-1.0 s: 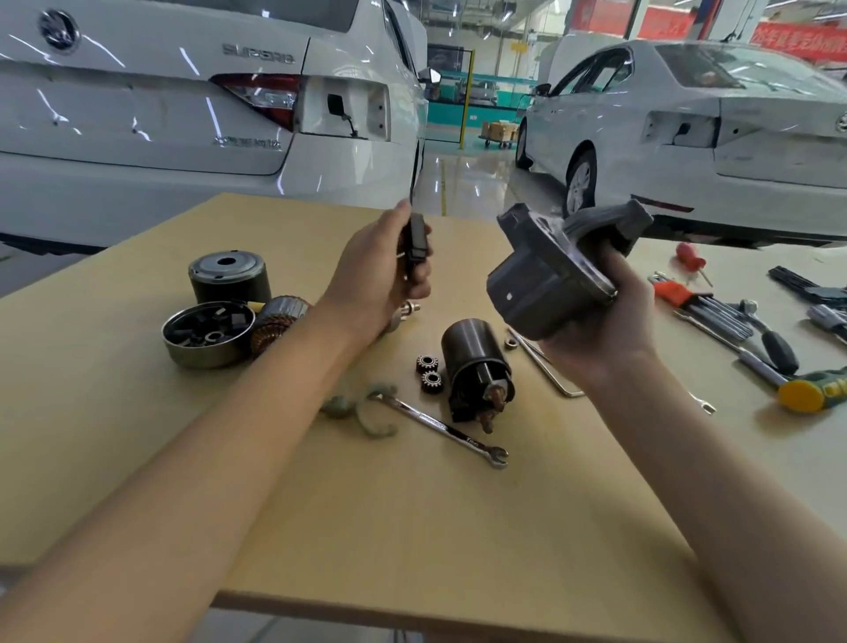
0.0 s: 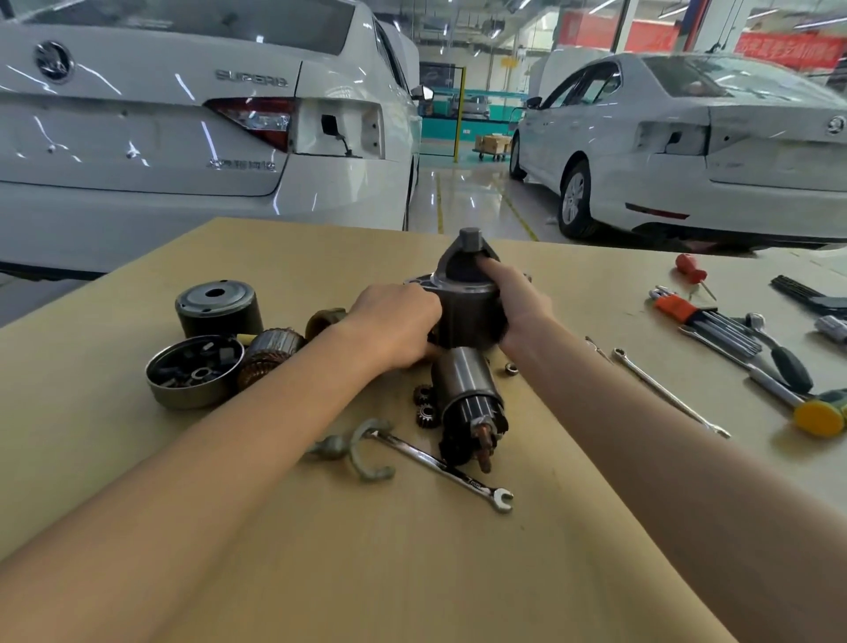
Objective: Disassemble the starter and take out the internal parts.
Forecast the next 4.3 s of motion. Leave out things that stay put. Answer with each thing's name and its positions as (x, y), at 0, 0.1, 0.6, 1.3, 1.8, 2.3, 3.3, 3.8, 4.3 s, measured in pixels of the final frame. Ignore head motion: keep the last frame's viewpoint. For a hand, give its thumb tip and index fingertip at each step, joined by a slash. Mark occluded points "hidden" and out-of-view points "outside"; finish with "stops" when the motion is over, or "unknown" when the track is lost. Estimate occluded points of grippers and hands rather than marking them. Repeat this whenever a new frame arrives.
cylindrical starter solenoid: (467, 402) (467, 402) (466, 402) (537, 361) (535, 365) (504, 331) (469, 332) (489, 378) (481, 388)
left hand: (442, 338)/(428, 326) (438, 340)/(426, 328) (401, 350)/(417, 349) (426, 337)/(449, 322) (510, 385)/(501, 302) (471, 305)/(452, 287) (448, 298)/(472, 325) (469, 326)/(475, 340) (460, 342)/(459, 353)
right hand: (466, 260)/(483, 282) (464, 264)/(492, 281) (421, 385)/(463, 351) (521, 355)/(496, 367) (543, 385)/(492, 370) (574, 316)/(490, 333) (508, 372)/(484, 299) (480, 437)/(475, 335) (465, 434)/(471, 363)

